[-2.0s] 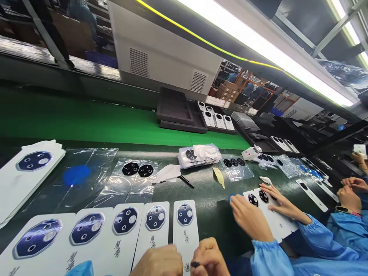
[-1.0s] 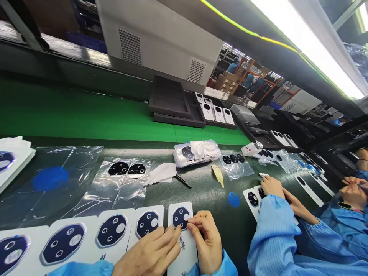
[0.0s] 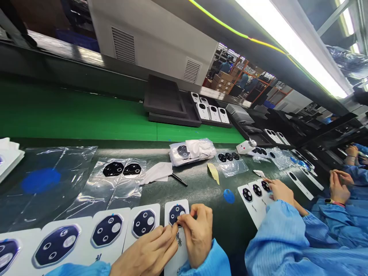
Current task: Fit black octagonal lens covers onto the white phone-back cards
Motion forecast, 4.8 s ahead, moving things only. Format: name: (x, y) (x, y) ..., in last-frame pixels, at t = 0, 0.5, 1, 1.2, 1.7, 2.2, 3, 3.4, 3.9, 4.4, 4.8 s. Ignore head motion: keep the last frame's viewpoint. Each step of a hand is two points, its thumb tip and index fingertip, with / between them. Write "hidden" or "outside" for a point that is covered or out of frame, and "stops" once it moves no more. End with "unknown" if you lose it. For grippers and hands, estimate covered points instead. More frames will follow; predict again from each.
small dark lump of cleaning putty: (178, 221) (177, 222) (178, 222) (180, 222) (179, 222) (192, 213) (189, 214) (174, 215) stops
left hand: (167, 244)/(175, 239) (167, 243)/(177, 238) (169, 247)/(176, 238) (169, 247)/(175, 239) (165, 243)/(176, 240) (164, 246)/(173, 243) (163, 237)/(170, 234) (162, 235)/(170, 233) (157, 234)/(170, 233) (155, 235)/(168, 234) (158, 236)/(168, 235)
right hand: (187, 213)/(180, 218) (188, 214)/(180, 221) (185, 213)/(181, 220) (186, 213)/(182, 219) (187, 214)/(182, 221) (193, 208)/(187, 216) (191, 214)/(187, 215) (183, 211)/(176, 215) (181, 208)/(174, 216) stops

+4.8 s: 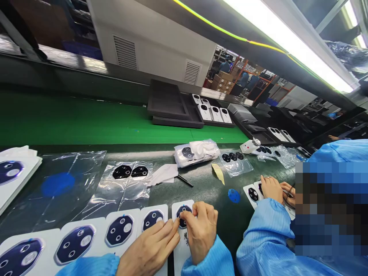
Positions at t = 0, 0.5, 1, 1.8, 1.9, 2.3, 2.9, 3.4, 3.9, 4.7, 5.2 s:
small dark lump of cleaning putty: (180, 216) (179, 216) (195, 208) (160, 230) (159, 228) (154, 227) (148, 229) (149, 230) (148, 230) (150, 230) (159, 222)
left hand: (168, 235)/(177, 234) (168, 237)/(176, 235) (166, 234)/(176, 234) (125, 260)/(145, 248) (124, 261)/(146, 247) (128, 259)/(146, 247) (127, 261)/(146, 247) (126, 262)/(146, 249) (124, 262)/(146, 250) (122, 265)/(144, 253) (112, 256)/(138, 244)
right hand: (189, 207)/(182, 216) (189, 208)/(182, 216) (194, 206)/(188, 209) (168, 225)/(163, 233) (167, 224)/(160, 230) (163, 222)/(156, 228) (160, 219)/(151, 230) (159, 217)/(152, 230) (159, 217)/(152, 229) (159, 216)/(153, 229) (165, 216)/(159, 220)

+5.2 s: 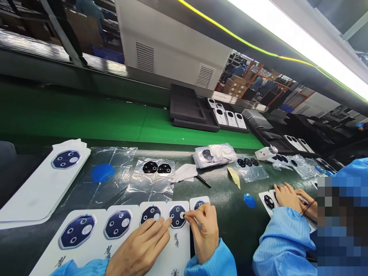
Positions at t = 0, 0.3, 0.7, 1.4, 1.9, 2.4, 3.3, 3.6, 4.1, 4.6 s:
small dark lump of cleaning putty: (184, 216) (182, 216) (176, 214) (173, 214) (172, 215) (173, 215) (183, 219) (175, 231) (167, 224) (160, 225)
left hand: (159, 236)/(171, 232) (159, 234)/(170, 231) (163, 236)/(172, 231) (159, 234)/(171, 232) (158, 236)/(171, 232) (157, 235)/(170, 233) (138, 255)/(152, 248) (127, 254)/(144, 245) stops
right hand: (189, 212)/(184, 215) (189, 213)/(183, 216) (183, 210)/(177, 215) (179, 205)/(175, 216) (180, 206)/(174, 218) (181, 205)/(175, 217) (190, 222)/(180, 224) (172, 234)/(171, 236) (172, 229)/(164, 221) (164, 220)/(159, 225)

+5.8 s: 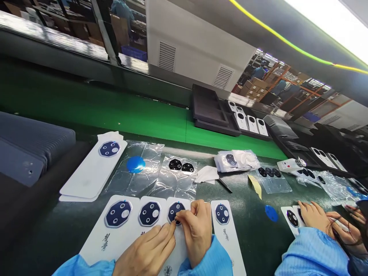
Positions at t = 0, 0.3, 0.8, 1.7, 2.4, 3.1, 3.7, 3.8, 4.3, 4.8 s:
small dark lump of cleaning putty: (177, 219) (177, 219) (178, 219) (189, 215) (194, 226) (192, 221) (172, 213) stops
left hand: (165, 244)/(175, 236) (164, 242)/(175, 235) (161, 243)/(175, 237) (165, 243)/(175, 236) (163, 240)/(171, 231) (163, 233)/(171, 228) (161, 232)/(171, 226) (160, 233)/(171, 227) (158, 234)/(170, 228) (156, 233)/(171, 228)
right hand: (184, 210)/(178, 217) (183, 209)/(177, 218) (182, 211)/(178, 222) (190, 211)/(185, 216) (195, 225)/(190, 225) (197, 220)/(193, 217) (180, 209)/(172, 214) (179, 208)/(171, 214) stops

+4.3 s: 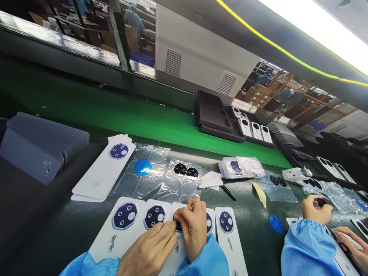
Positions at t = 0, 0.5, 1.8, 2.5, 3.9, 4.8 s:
small dark lump of cleaning putty: (174, 219) (177, 219) (187, 240) (172, 244) (151, 222) (150, 224)
left hand: (166, 239)/(176, 233) (163, 237)/(177, 233) (137, 260)/(153, 248) (129, 249)/(147, 240) stops
right hand: (184, 210)/(176, 216) (186, 211)/(179, 218) (191, 234)/(183, 234) (172, 243)/(176, 246) (161, 215)/(152, 221) (161, 214)/(151, 221)

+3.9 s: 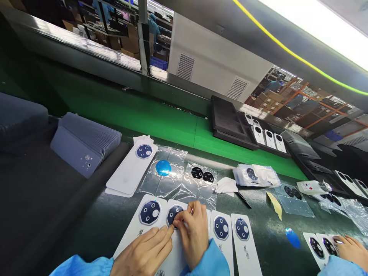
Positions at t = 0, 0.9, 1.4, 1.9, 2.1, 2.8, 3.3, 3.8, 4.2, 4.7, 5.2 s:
small dark lump of cleaning putty: (174, 222) (174, 224) (174, 223) (184, 214) (185, 216) (177, 213) (177, 210) (172, 211) (174, 211) (172, 213) (180, 249)
left hand: (163, 245)/(174, 239) (161, 245)/(173, 238) (161, 244)/(173, 238) (162, 245)/(171, 238) (160, 237)/(169, 231) (160, 234)/(170, 228) (160, 233)/(171, 228) (159, 232)/(169, 230) (159, 233)/(170, 230) (161, 234)/(171, 230) (148, 248)/(159, 245)
right hand: (182, 216)/(175, 221) (183, 215)/(175, 222) (183, 212)/(177, 223) (187, 211)/(182, 215) (191, 210)/(186, 217) (184, 209)/(179, 214) (182, 205)/(176, 211) (179, 204)/(174, 213) (178, 203)/(174, 212) (180, 205)/(176, 213) (188, 256)/(179, 248)

